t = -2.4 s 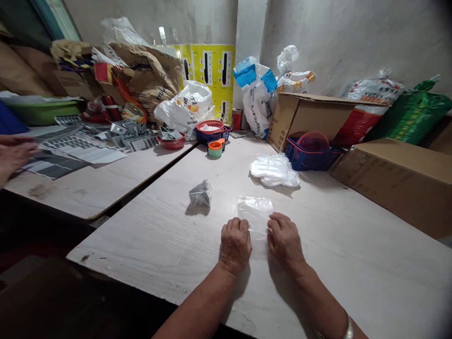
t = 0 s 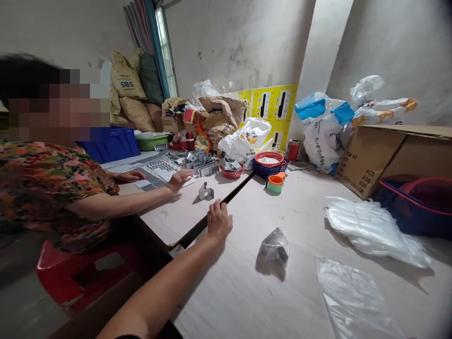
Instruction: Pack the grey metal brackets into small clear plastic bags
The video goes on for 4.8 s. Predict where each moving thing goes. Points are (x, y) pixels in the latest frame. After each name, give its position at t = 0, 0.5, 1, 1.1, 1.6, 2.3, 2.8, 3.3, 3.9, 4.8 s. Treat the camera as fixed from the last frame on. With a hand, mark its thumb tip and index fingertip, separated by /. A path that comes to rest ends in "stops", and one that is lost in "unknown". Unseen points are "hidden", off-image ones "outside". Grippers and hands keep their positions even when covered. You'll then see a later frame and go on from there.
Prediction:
small clear plastic bag: (353, 301) (355, 304) (356, 306) (349, 305) (364, 309) (369, 312) (378, 317) (369, 325) (369, 325) outside
grey metal bracket: (206, 193) (209, 190) (236, 209) (270, 251) outside outside outside outside outside outside
left hand: (228, 215)/(226, 205) (207, 195)/(205, 190) (229, 211)/(223, 213) (258, 248)/(251, 247) outside outside outside outside outside outside

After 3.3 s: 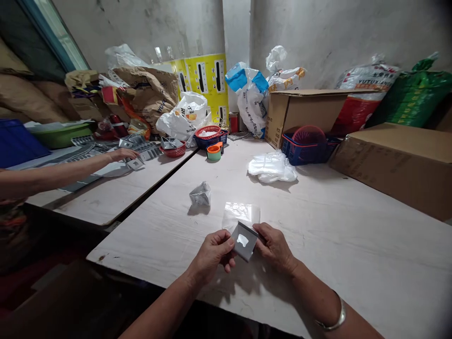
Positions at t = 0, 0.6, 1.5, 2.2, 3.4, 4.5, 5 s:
small clear plastic bag: (241, 218) (237, 217) (248, 221) (249, 224) (250, 224) (243, 229) (249, 237)
grey metal bracket: (244, 241) (235, 227) (253, 223) (253, 223) (245, 228) (246, 230) (249, 235)
left hand: (236, 238)/(232, 246) (231, 228)/(227, 237) (241, 231)/(234, 230) (242, 244)/(239, 240) (236, 235)/(237, 231) (241, 241)/(245, 241) (237, 233)/(237, 235)
right hand: (256, 237)/(251, 231) (255, 232)/(250, 231) (260, 227)/(269, 235) (259, 225)/(268, 236) (253, 235)/(257, 243) (261, 226)/(260, 230) (262, 229)/(258, 229)

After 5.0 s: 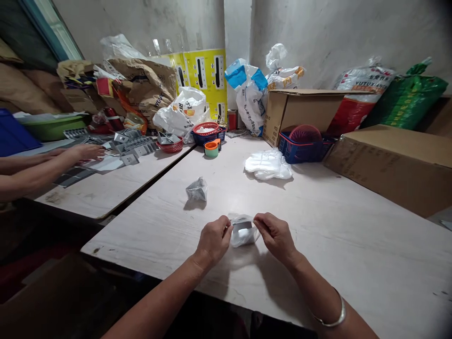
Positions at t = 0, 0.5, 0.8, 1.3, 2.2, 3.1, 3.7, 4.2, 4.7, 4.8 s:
small clear plastic bag: (243, 231) (236, 232) (234, 227) (234, 236) (229, 252) (229, 242) (230, 240) (237, 238) (238, 233) (238, 232)
grey metal bracket: (243, 229) (236, 232) (234, 227) (234, 236) (228, 249) (229, 239) (232, 239) (238, 235) (238, 232) (238, 231)
left hand: (232, 227)/(232, 229) (222, 223)/(223, 228) (223, 216)/(222, 223) (221, 247)/(221, 251) (217, 224)/(218, 232) (218, 231)/(220, 224) (227, 255)/(228, 236) (234, 250)/(240, 238) (232, 248)/(239, 244) (230, 247)/(238, 244)
right hand: (256, 223)/(252, 223) (254, 219)/(253, 223) (251, 218)/(250, 222) (245, 249)/(241, 228) (243, 254)/(230, 239) (243, 240)/(237, 223) (245, 234)/(238, 216) (251, 256)/(244, 237) (243, 263)/(234, 240) (244, 259)/(233, 240)

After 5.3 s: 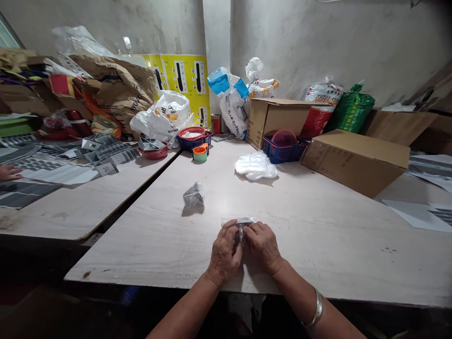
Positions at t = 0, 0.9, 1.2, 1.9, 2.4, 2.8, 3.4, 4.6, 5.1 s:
small clear plastic bag: (240, 227) (242, 228) (242, 227) (230, 215) (206, 191) (201, 199) (196, 202) (194, 192) (194, 192)
grey metal bracket: (242, 226) (241, 228) (241, 226) (230, 215) (206, 191) (200, 200) (195, 202) (194, 193) (194, 193)
grey bracket in clear bag: (194, 196) (194, 196) (194, 196) (190, 198) (191, 195) (189, 201) (187, 203) (183, 196) (183, 196)
left hand: (236, 243)/(241, 230) (238, 237)/(241, 224) (238, 235)/(241, 224) (197, 202)/(184, 195) (186, 196)/(187, 192) (185, 195)/(188, 195) (184, 196)/(184, 197) unknown
right hand: (245, 233)/(243, 235) (247, 233)/(246, 237) (250, 234)/(244, 229) (236, 213)/(241, 219) (206, 192)/(208, 196) (198, 209)/(198, 209) (198, 211)/(191, 209) (256, 172)/(253, 166) (256, 159)/(258, 160)

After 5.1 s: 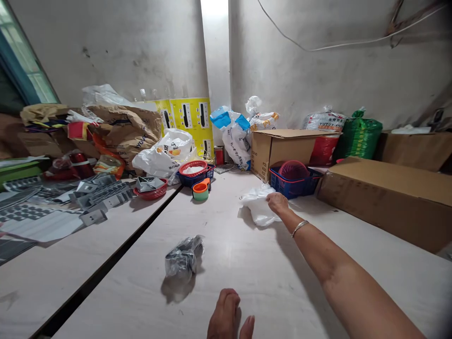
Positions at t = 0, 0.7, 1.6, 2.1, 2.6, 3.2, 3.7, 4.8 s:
tied bundle of larger clear bags: (260, 200) (265, 204) (280, 281) (286, 297) (283, 286) (288, 306) (288, 303) (286, 292)
stack of small clear bags: hidden hidden (268, 209) (268, 209) (263, 206) (259, 218) (264, 220) (264, 220)
right hand: (267, 199)/(269, 200) (278, 203)/(284, 202) (303, 318)/(291, 301) (296, 226)/(298, 221) (269, 215)/(273, 206) (275, 229)/(276, 215) (315, 291)/(310, 278) (333, 328)/(323, 308)

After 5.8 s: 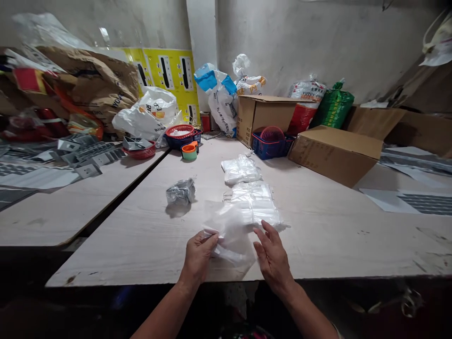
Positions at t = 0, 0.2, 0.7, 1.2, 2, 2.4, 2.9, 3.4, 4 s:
tied bundle of larger clear bags: (253, 206) (251, 203) (268, 201) (286, 196) stops
larger clear plastic bag: (228, 235) (211, 231) (208, 242) (228, 239) (230, 222) (232, 212) (233, 201) (236, 198) (226, 201)
left hand: (220, 234)/(218, 235) (204, 231)/(202, 232) (198, 239)/(196, 238) (215, 234)/(218, 232) (215, 209)/(214, 208) (212, 209)/(214, 202) (210, 205)/(204, 193) (227, 218)/(227, 201) (220, 213)/(225, 212)
right hand: (257, 245)/(254, 229) (246, 231)/(240, 217) (241, 212)/(239, 203) (247, 193)/(241, 195) (241, 195)/(243, 197) (244, 190)/(245, 194) (246, 192)/(250, 194) (238, 196)/(240, 198) (236, 218)/(232, 204)

